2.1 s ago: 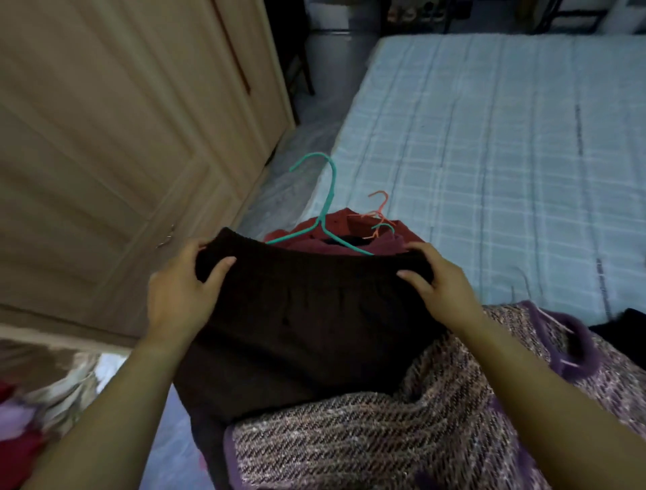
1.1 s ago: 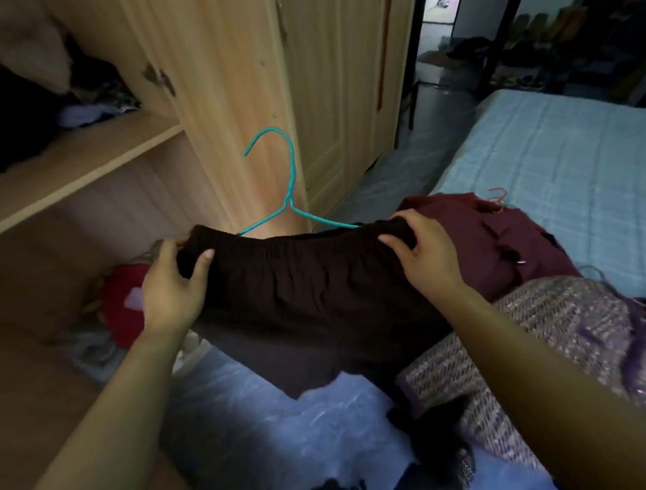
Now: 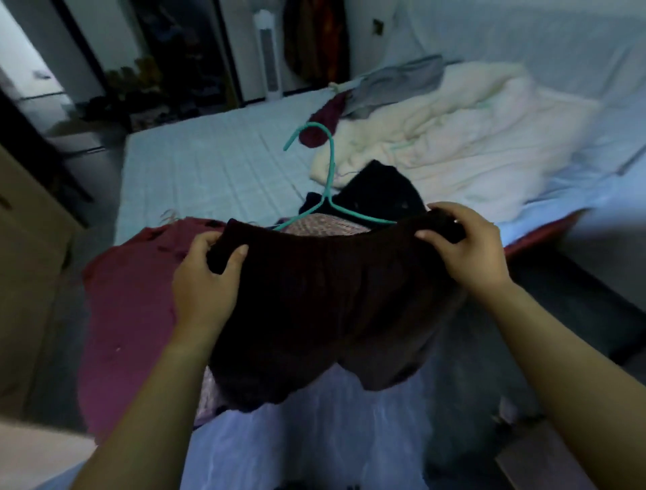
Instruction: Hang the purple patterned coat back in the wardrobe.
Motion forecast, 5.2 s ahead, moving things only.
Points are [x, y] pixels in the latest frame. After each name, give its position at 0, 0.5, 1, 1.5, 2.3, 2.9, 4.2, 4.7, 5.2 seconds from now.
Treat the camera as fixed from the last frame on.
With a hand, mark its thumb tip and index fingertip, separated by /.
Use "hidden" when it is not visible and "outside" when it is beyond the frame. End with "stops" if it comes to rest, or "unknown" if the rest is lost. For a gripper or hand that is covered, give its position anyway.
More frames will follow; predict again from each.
purple patterned tweed coat: [323, 226] [323, 226] [323, 226] [323, 226] [274, 253] [262, 234] [184, 254] [193, 271] [189, 273]
dark brown trousers on teal hanger: [333, 308] [425, 230] [391, 228] [371, 258] [365, 242] stops
left hand: [242, 245]/[228, 238] [367, 119]/[356, 120] [348, 137]/[339, 139] [333, 178]/[320, 179] [236, 237]/[227, 247] [212, 217]/[208, 219] [159, 235]/[153, 229] [156, 243]/[146, 251] [155, 247]/[144, 247]
right hand: [419, 233]/[429, 208] [494, 108]/[505, 92] [420, 126]/[421, 120] [369, 165]/[368, 163] [286, 227]/[288, 220] [286, 216]/[287, 213] [204, 228]/[204, 225] [205, 234]/[208, 231] [200, 232]/[206, 230]

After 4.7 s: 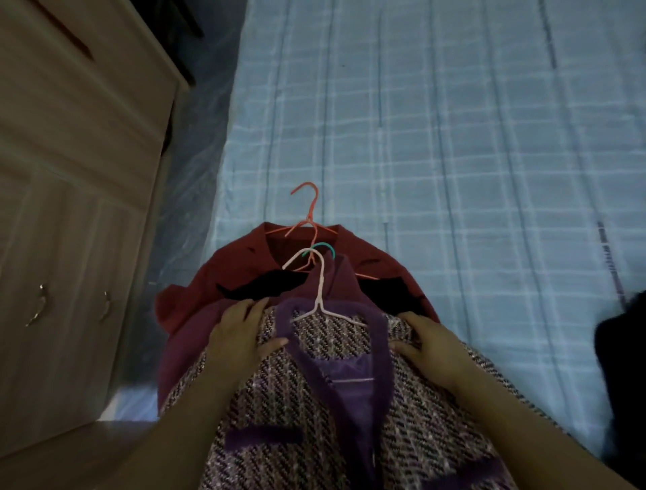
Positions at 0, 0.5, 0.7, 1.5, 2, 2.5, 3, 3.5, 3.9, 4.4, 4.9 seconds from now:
purple patterned tweed coat: [343, 424] [348, 442] [352, 454] outside outside outside outside [472, 475] [431, 440] stops
maroon collared coat: [197, 338] [197, 338] [179, 367] hidden hidden hidden outside [405, 315] [332, 442] stops
black trousers on orange hanger: [389, 293] [389, 293] [389, 293] [389, 293] [389, 293] [389, 293] [389, 293] [389, 293] [389, 293] [291, 364] [248, 433]
left hand: [287, 337]/[264, 310] [282, 339]/[261, 298] [263, 365]/[256, 329] unknown
right hand: [388, 342]/[391, 315] [382, 346]/[389, 318] [383, 362]/[387, 325] unknown

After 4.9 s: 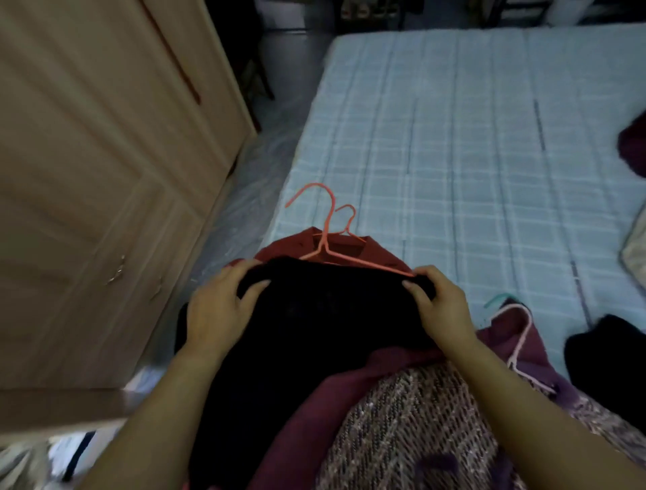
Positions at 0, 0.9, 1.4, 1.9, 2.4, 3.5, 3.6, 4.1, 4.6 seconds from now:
black trousers on orange hanger: [298, 333] outside outside hidden hidden hidden outside outside outside
right hand: [407, 285]/[407, 280] outside unknown

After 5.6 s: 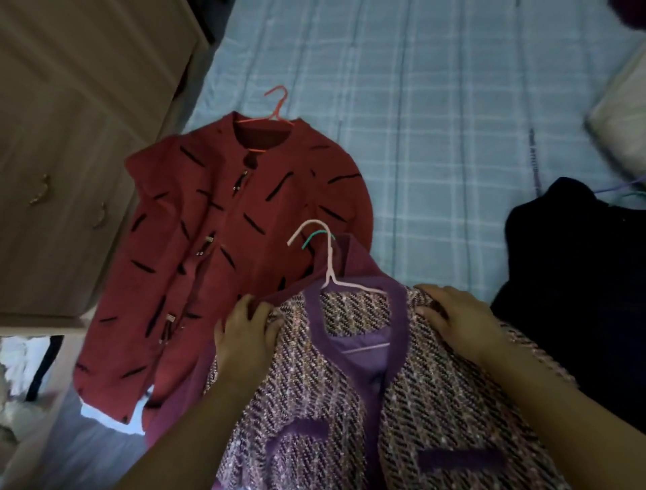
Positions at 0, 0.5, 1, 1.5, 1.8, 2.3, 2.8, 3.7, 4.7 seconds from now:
purple patterned tweed coat: [368, 414] outside [49, 423] [222, 290] [253, 277] [144, 329] outside hidden hidden
maroon collared coat: [348, 263] [296, 279] outside [278, 124] [256, 320] stops
left hand: [277, 318]/[269, 313] [154, 421]/[161, 381] outside [145, 149]/[161, 156] [199, 172]/[199, 173] [24, 185]/[53, 178] outside unknown
right hand: [417, 304]/[416, 287] [419, 372]/[405, 336] [240, 131]/[226, 107] [316, 176]/[324, 170] [334, 185]/[338, 178] [235, 185]/[238, 161] unknown

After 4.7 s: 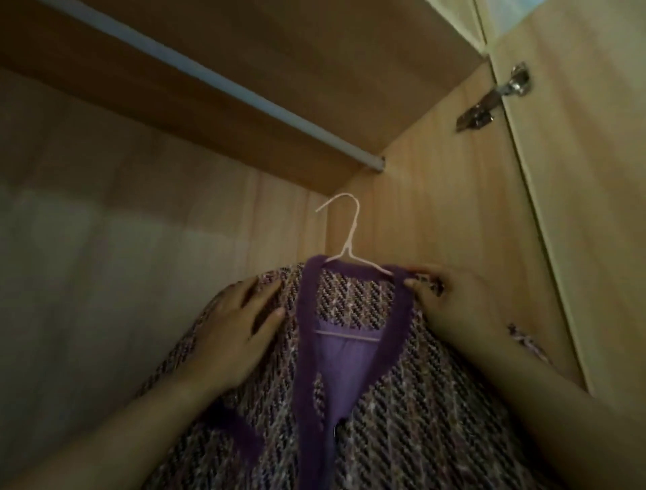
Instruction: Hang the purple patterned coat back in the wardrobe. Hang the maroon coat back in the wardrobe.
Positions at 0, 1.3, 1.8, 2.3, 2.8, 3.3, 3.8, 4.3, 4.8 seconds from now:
purple patterned tweed coat: [338, 414] [348, 304] [398, 257] stops
left hand: [282, 308]/[280, 274] [332, 279]/[323, 256] [321, 416]/[313, 374] outside unknown
right hand: [406, 280]/[399, 270] [373, 223]/[383, 204] [369, 391]/[384, 353] outside unknown

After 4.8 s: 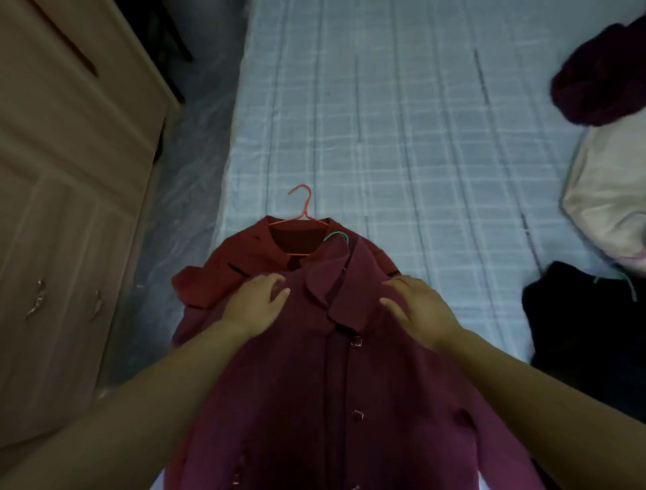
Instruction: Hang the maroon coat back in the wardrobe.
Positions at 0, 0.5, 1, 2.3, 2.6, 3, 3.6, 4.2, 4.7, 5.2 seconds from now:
maroon collared coat: [333, 384] [340, 363] [336, 393] hidden hidden hidden hidden hidden hidden hidden
left hand: [289, 289]/[283, 283] [291, 284]/[281, 276] [283, 303]/[277, 307] unknown
right hand: [381, 299]/[384, 285] [380, 285]/[384, 280] [389, 309]/[380, 291] unknown

